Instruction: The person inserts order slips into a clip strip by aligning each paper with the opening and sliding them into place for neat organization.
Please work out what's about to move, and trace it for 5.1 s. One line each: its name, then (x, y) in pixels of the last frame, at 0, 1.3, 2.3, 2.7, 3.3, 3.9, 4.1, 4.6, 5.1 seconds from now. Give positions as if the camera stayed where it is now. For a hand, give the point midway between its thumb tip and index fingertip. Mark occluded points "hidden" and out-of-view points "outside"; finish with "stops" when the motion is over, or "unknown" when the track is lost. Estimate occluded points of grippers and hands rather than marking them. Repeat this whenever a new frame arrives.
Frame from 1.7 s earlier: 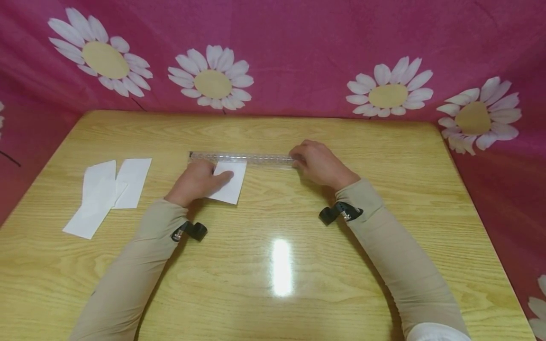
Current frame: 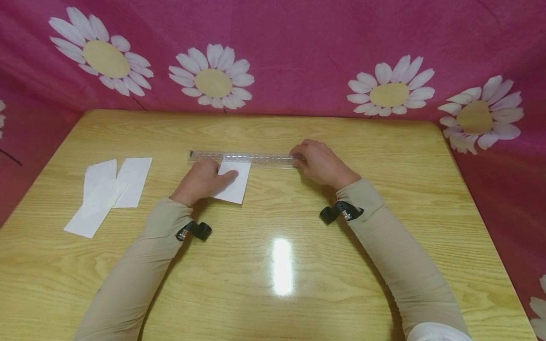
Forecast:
white paper order slip: (232, 181) (239, 182) (243, 181) (246, 182) (249, 182) (251, 182) (252, 182) stops
left hand: (234, 178) (241, 179) (244, 179) (247, 179) (249, 180) (251, 179) (252, 179) stops

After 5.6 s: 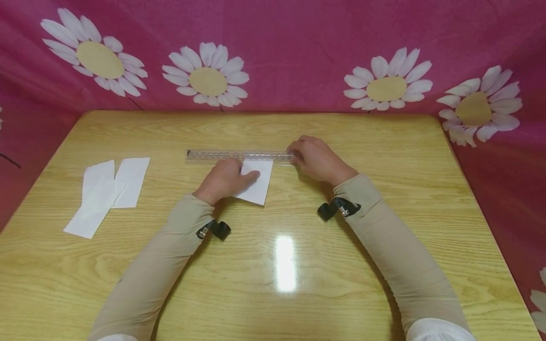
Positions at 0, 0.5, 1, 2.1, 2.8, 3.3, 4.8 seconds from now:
white paper order slip: (255, 181) (257, 181) (261, 181) (266, 181) (270, 181) (273, 180) (278, 182)
left hand: (255, 178) (257, 179) (260, 178) (264, 177) (269, 177) (270, 178) (275, 178)

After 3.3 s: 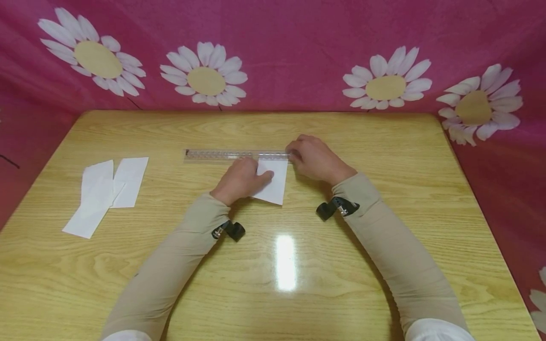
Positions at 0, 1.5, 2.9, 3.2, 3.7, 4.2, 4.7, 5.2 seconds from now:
white paper order slip: (271, 180) (277, 181) (283, 180) (284, 180) (285, 180) (288, 180) stops
left hand: (269, 178) (274, 178) (282, 177) (282, 176) (283, 178) (286, 178) stops

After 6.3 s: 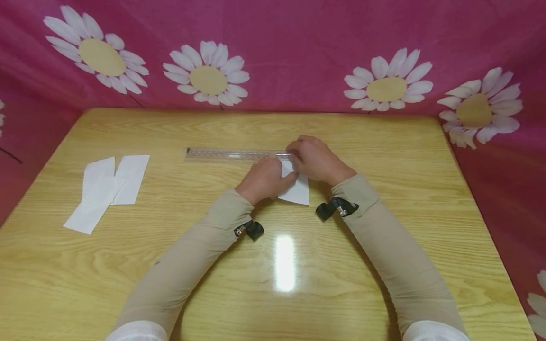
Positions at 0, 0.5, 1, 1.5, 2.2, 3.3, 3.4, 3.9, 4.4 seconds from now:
left hand: (292, 179) (294, 176) (281, 179) (254, 176) (220, 163) (185, 137) (181, 135) (163, 135) (150, 140)

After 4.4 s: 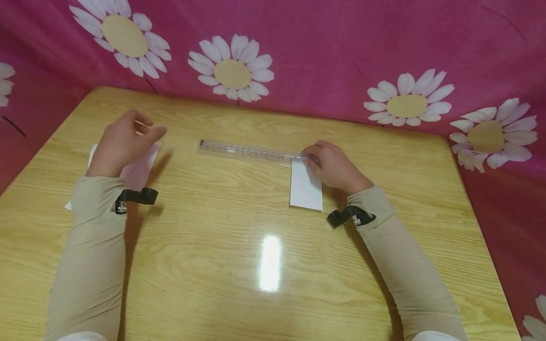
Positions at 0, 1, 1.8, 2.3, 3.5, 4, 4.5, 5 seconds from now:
white paper order slip: (106, 165) (106, 165) (106, 165) (106, 166) (104, 162) (106, 157) (108, 150) (108, 143)
left hand: (167, 129) (133, 147) (117, 156) (110, 164) (105, 157) (112, 150) (112, 147) (108, 138)

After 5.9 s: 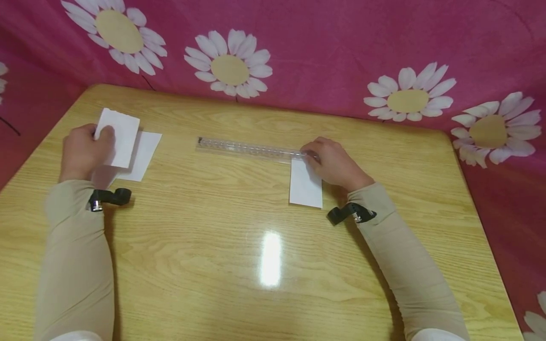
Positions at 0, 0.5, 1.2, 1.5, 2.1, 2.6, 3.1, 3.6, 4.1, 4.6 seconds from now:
white paper order slip: (116, 138) (127, 137) (142, 140) (146, 143) (156, 147) (163, 148) (168, 152) (172, 155) (172, 154) (175, 158)
left hand: (118, 132) (128, 134) (144, 134) (147, 137) (161, 140) (170, 140) (173, 147) (177, 148) (178, 149) (184, 156)

